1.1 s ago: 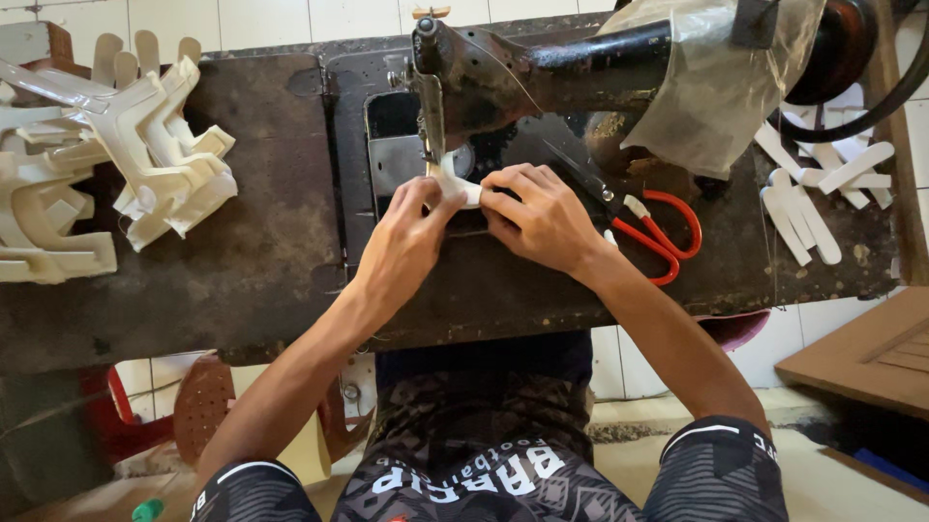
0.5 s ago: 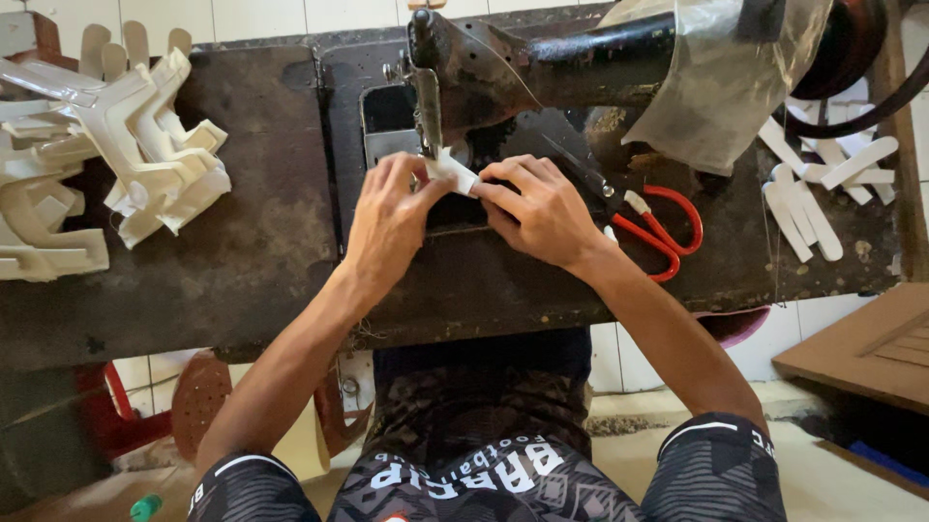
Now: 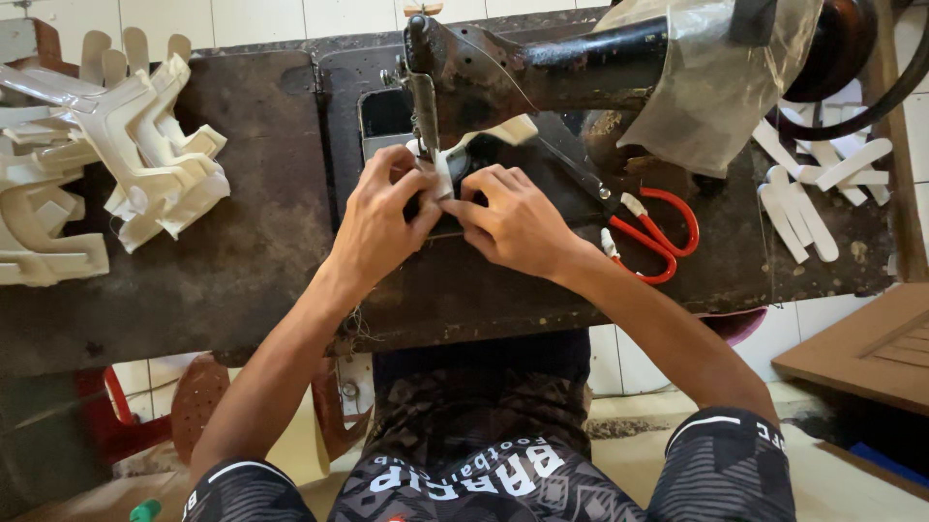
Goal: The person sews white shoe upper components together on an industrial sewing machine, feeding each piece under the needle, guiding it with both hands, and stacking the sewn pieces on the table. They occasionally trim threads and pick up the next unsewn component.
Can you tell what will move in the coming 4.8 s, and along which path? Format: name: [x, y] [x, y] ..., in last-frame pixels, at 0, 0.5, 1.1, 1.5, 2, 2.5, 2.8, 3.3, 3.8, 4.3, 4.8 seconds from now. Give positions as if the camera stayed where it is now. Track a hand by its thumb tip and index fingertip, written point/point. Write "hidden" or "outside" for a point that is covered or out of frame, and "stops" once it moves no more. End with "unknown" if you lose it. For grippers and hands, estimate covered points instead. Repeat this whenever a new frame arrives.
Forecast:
white shoe upper component: [444, 162] [446, 149] [405, 131] [399, 191] [383, 178] [376, 130] [367, 119] [369, 115] [389, 138] stops
black sewing machine handwheel: [874, 61] [874, 61] [874, 61] [874, 61] [874, 61] [874, 61] [869, 36] [885, 7] [845, 44] stops
white rounded strip: [855, 162] [855, 162] [855, 162] [855, 162] [855, 162] [855, 162] [855, 162] [855, 162] [855, 162] [855, 162] [876, 166]
left hand: [434, 200]/[431, 177] [424, 177]/[417, 140] [415, 176]/[411, 145] [439, 202]/[428, 190] [438, 188]/[412, 156] [422, 167]/[399, 143] [417, 156]/[404, 136] [346, 111]/[321, 90] [383, 150]/[368, 137] [604, 287]/[636, 278] [667, 275]/[685, 266]
right hand: [467, 231]/[444, 207] [477, 120]/[488, 131] [475, 132]/[464, 126] [478, 130]/[466, 125] [476, 132]/[467, 128] [640, 143]/[634, 134] [877, 11]/outside [906, 11]/outside [661, 280]/[670, 281] [820, 257]/[837, 247] [812, 180]/[838, 184]

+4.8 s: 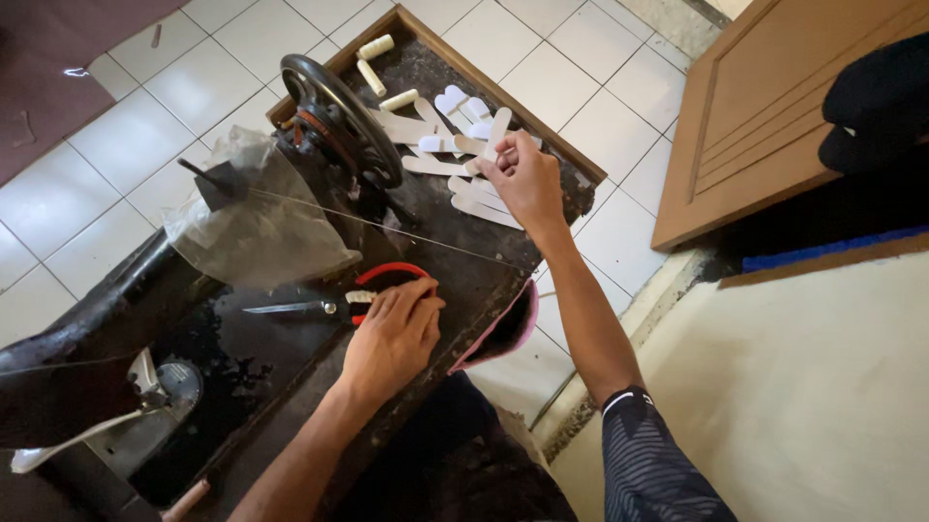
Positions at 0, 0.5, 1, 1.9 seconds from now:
white rounded strip: [496, 135] [482, 163] stops
right hand: [482, 163]/[501, 152] [497, 138]/[503, 122] [469, 128]/[482, 111] [491, 119]/[499, 127]

